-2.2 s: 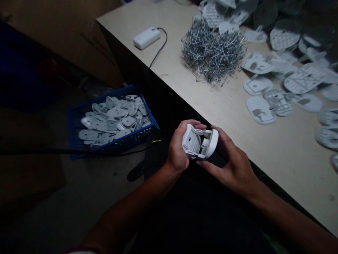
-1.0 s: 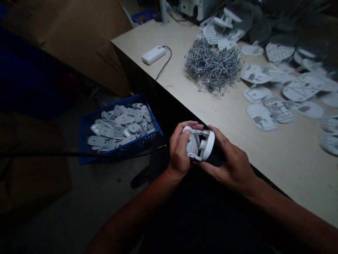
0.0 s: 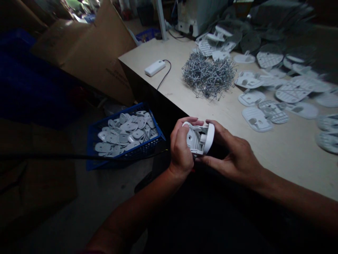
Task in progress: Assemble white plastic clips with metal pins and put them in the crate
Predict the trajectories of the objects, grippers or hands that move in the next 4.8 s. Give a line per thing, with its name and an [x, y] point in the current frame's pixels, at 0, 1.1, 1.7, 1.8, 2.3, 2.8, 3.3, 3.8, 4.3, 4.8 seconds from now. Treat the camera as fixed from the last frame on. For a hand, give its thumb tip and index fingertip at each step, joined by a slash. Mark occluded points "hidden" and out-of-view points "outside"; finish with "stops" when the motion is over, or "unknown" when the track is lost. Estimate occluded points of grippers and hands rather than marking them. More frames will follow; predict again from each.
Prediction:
white plastic clip: [199, 139] [199, 110] [221, 113] [221, 113] [221, 113] [221, 113] [220, 114] [220, 108] stops
metal spring pin: hidden hidden [230, 80] [226, 83] [230, 84] [207, 117] [188, 126] [211, 131] [218, 123] [219, 124]
left hand: [187, 124]/[196, 121] [198, 111]/[189, 108] [210, 117]/[207, 113] [210, 119]/[207, 114] [209, 118]/[206, 117] [211, 120]/[211, 120] [188, 125]/[186, 129] [211, 130]/[207, 134] [217, 124]/[215, 127] [217, 121]/[216, 125]
right hand: [202, 158]/[207, 121] [220, 102]/[219, 97] [228, 77]/[228, 81] [228, 76]/[230, 79] [231, 82]/[232, 79] [211, 116]/[209, 121] [219, 121]/[219, 113] [233, 117]/[232, 115] [225, 122]/[224, 125] [224, 121]/[223, 125]

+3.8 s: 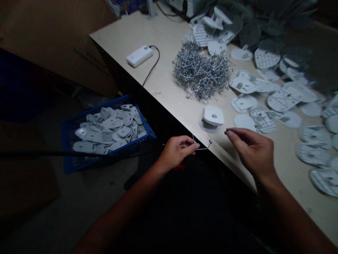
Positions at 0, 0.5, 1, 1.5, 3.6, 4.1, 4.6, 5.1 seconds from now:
white plastic clip: [213, 118] [213, 118] [213, 118] [213, 118] [215, 121] [215, 122] [193, 143] [182, 154]
metal spring pin: [201, 145] [209, 135] [210, 135] [208, 133] hidden hidden hidden hidden
left hand: [201, 146]/[198, 148] [209, 137]/[206, 138] [209, 133]/[206, 135] [207, 132]/[203, 131] [210, 129]/[212, 120] [210, 130]/[210, 119] [190, 152]/[192, 137] [181, 167]/[180, 149]
right hand: [226, 133]/[225, 129] [217, 137]/[215, 137] [216, 134]/[214, 135] [214, 132]/[213, 135] unknown

